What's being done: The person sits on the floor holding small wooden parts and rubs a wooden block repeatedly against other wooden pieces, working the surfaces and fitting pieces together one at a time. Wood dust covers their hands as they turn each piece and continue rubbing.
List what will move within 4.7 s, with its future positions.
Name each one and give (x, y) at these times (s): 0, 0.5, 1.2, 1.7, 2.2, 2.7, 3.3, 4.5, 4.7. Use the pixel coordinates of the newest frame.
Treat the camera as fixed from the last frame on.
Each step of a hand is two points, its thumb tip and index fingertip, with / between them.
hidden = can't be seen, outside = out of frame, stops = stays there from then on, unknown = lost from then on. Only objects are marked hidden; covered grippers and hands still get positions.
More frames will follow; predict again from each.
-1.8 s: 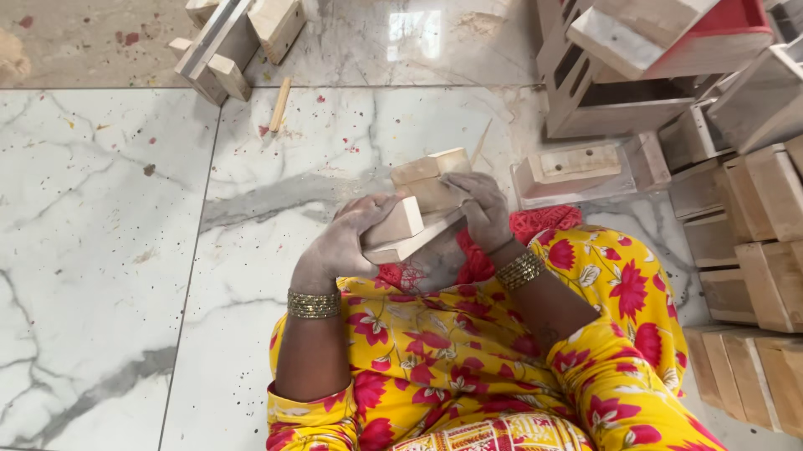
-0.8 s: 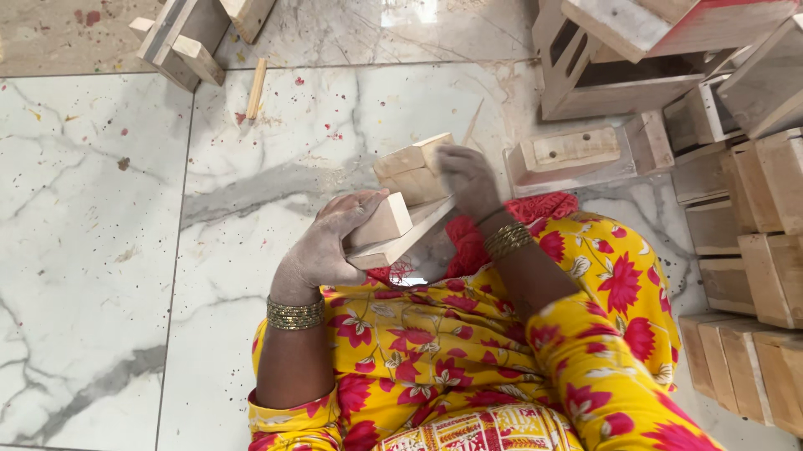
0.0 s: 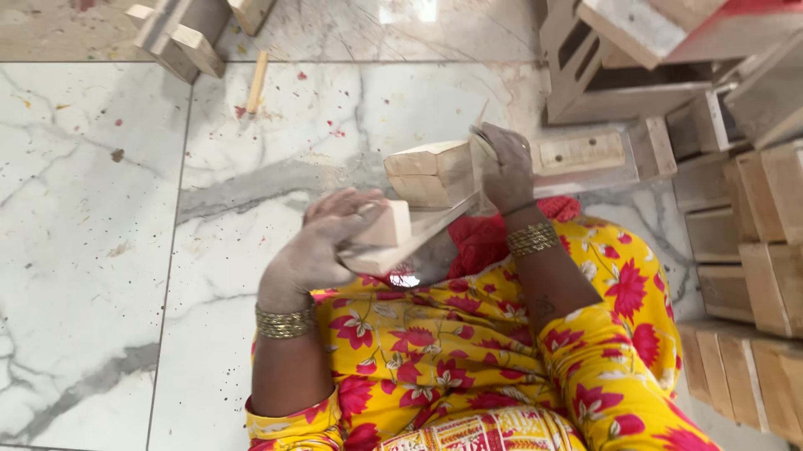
wooden holder (board with two attached blocks): (415, 210) (392, 167) (353, 103) (365, 71) (377, 71) (396, 78) (381, 92) (373, 101) (382, 121)
small dark piece of sandpaper: (482, 148) (480, 138) (426, 98) (389, 57) (405, 143) (452, 72) (450, 121) (435, 96) (460, 134)
left hand: (370, 265)/(389, 209) (299, 193)/(309, 169) (306, 118)/(287, 79) (369, 101)/(330, 33) (371, 98)/(340, 42) (373, 101)/(327, 29) (324, 107)/(295, 39) (321, 126)/(301, 55) (318, 132)/(301, 52)
right hand: (488, 149)/(480, 126) (482, 147)/(474, 123) (436, 117)/(420, 89) (383, 91)/(387, 69) (410, 145)/(413, 146) (460, 107)/(442, 67) (449, 98)/(440, 91) (442, 98)/(428, 87) (460, 103)/(437, 114)

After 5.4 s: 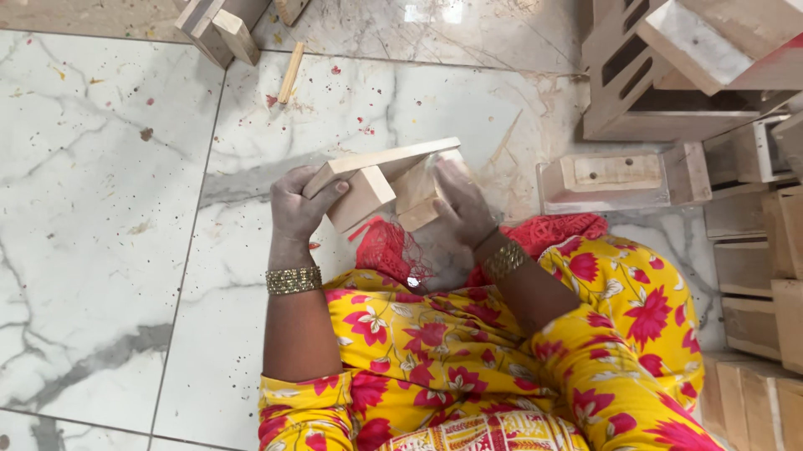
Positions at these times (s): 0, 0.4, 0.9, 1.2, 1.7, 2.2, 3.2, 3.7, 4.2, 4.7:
wooden holder (board with two attached blocks): (389, 179) (392, 184) (391, 176) (395, 171) (393, 172) (393, 171) (388, 168) (384, 170) (381, 170) (373, 166)
small dark piece of sandpaper: (438, 168) (425, 173) (420, 166) (472, 166) (475, 170) (430, 168) (451, 157) (451, 161) (460, 163) (455, 171)
left hand: (346, 183)/(337, 171) (343, 185)/(329, 177) (345, 176)/(327, 168) (345, 173)/(329, 166) (343, 174)/(327, 169) (346, 173)/(331, 168) (341, 169)/(324, 162) (337, 169)/(321, 163) (337, 161)/(313, 151) (315, 136)/(274, 142)
right hand: (434, 198)/(435, 160) (433, 214)/(432, 168) (444, 180)/(437, 160) (458, 168)/(452, 155) (454, 183)/(450, 171) (440, 179)/(423, 166) (452, 164)/(448, 140) (444, 173)/(445, 148) (440, 174)/(450, 155) (439, 168)/(439, 157)

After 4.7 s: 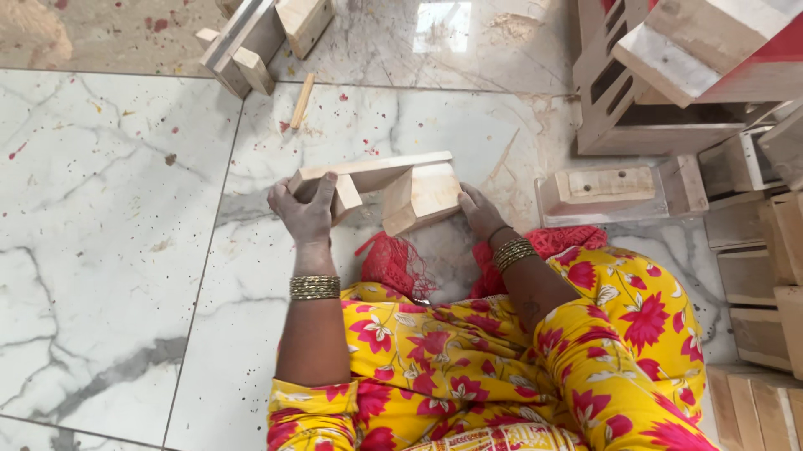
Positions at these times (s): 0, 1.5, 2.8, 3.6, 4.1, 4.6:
wooden holder (board with two attached blocks): (383, 189) (405, 201) (372, 199) (367, 191) (364, 194) (371, 195)
small dark piece of sandpaper: (462, 192) (477, 185) (418, 219) (365, 183) (434, 201) (446, 199)
left hand: (328, 162)/(289, 168) (347, 218)/(354, 160) (285, 165)/(284, 175) (283, 163)/(287, 172) (263, 166)/(275, 172) (276, 171)/(287, 178)
right hand: (446, 190)/(445, 179) (474, 178)/(474, 168) (397, 242)/(397, 211) (365, 248)/(374, 197) (419, 216)/(427, 182) (428, 206)/(440, 173)

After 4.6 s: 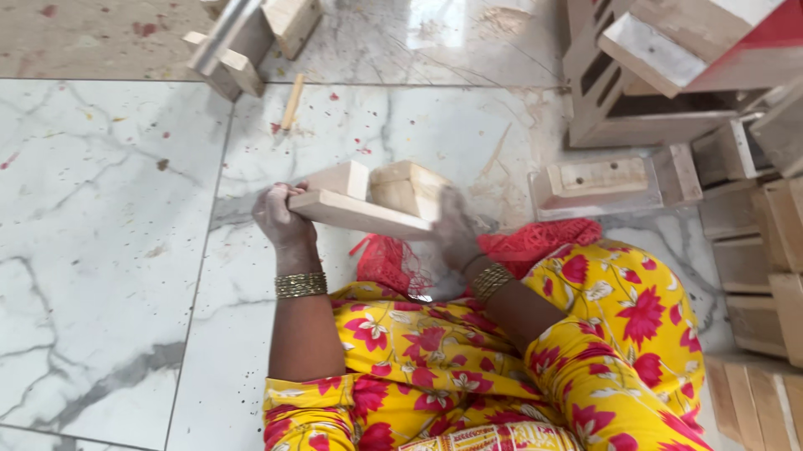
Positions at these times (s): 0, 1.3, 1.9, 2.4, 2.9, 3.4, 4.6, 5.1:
wooden holder (board with two attached blocks): (371, 200) (369, 200) (413, 200) (388, 191) (405, 174) (380, 190) (388, 173) (399, 180)
small dark piece of sandpaper: (445, 200) (435, 195) (465, 209) (437, 172) (448, 161) (445, 191) (457, 171) (467, 176)
left hand: (276, 180)/(287, 187) (276, 181)/(278, 182) (344, 194)/(341, 156) (288, 201)/(307, 172) (319, 166)/(332, 139) (298, 192)/(318, 167) (297, 158)/(332, 133) (307, 168)/(341, 132)
right hand: (428, 209)/(439, 175) (425, 205)/(418, 185) (454, 218)/(451, 175) (449, 183)/(425, 154) (451, 163)/(438, 140) (436, 189)/(434, 174) (453, 189)/(444, 156) (455, 188)/(451, 158)

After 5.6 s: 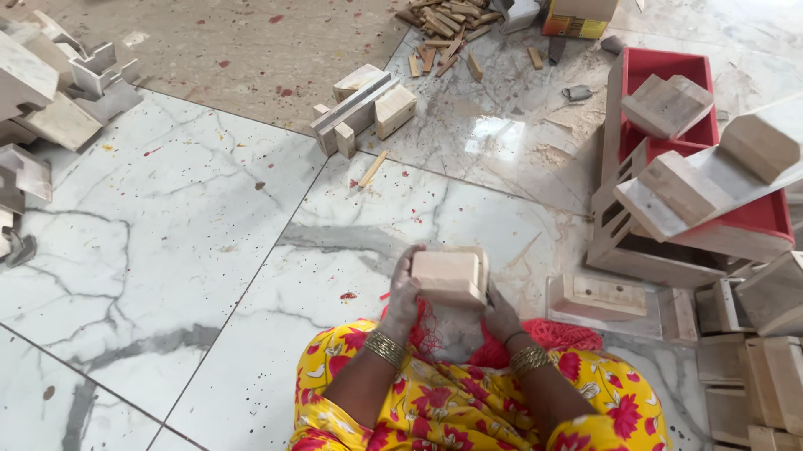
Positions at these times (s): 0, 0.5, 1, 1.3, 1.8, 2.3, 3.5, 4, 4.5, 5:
wooden holder (board with two attached blocks): (449, 276) (449, 290) (480, 296) (480, 292) (458, 278) (459, 276) (467, 271) stops
small dark piece of sandpaper: (488, 293) (489, 301) (516, 295) (509, 291) hidden hidden hidden hidden hidden hidden
left hand: (418, 279)/(421, 244) (412, 289)/(427, 249) (459, 250)/(463, 242) (497, 305)/(436, 250) (458, 299)/(454, 257) (461, 294)/(456, 264) (466, 292)/(463, 257) stops
right hand: (481, 298)/(484, 269) (479, 296)/(485, 275) (489, 317)/(489, 295) (475, 313)/(476, 289) (452, 304)/(453, 282) (440, 304)/(442, 281) (468, 277)/(479, 249) (464, 301)/(472, 256) (464, 302)/(466, 273) (465, 309)/(463, 279)

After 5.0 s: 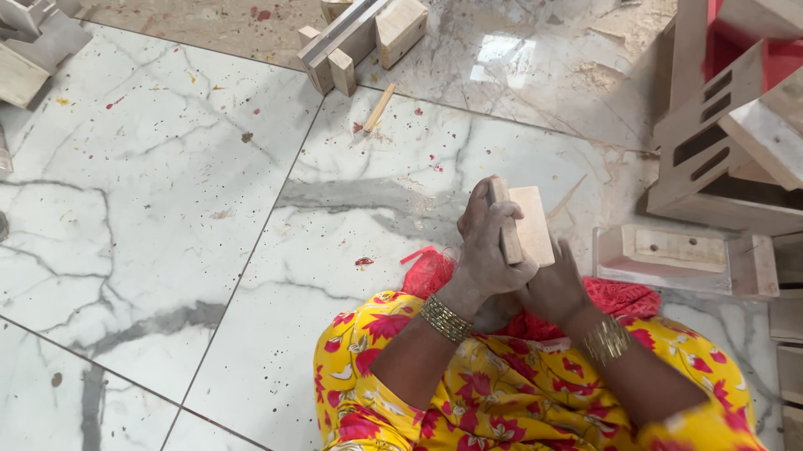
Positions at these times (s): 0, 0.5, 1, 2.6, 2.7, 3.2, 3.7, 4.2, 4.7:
right hand: (510, 270)/(506, 235) (500, 224)/(508, 194) (502, 223)/(521, 179) (481, 247)/(481, 230) (480, 254)/(485, 233) (499, 272)/(501, 245) (496, 246)/(503, 216) (491, 248)/(498, 227) (483, 255)/(494, 215)

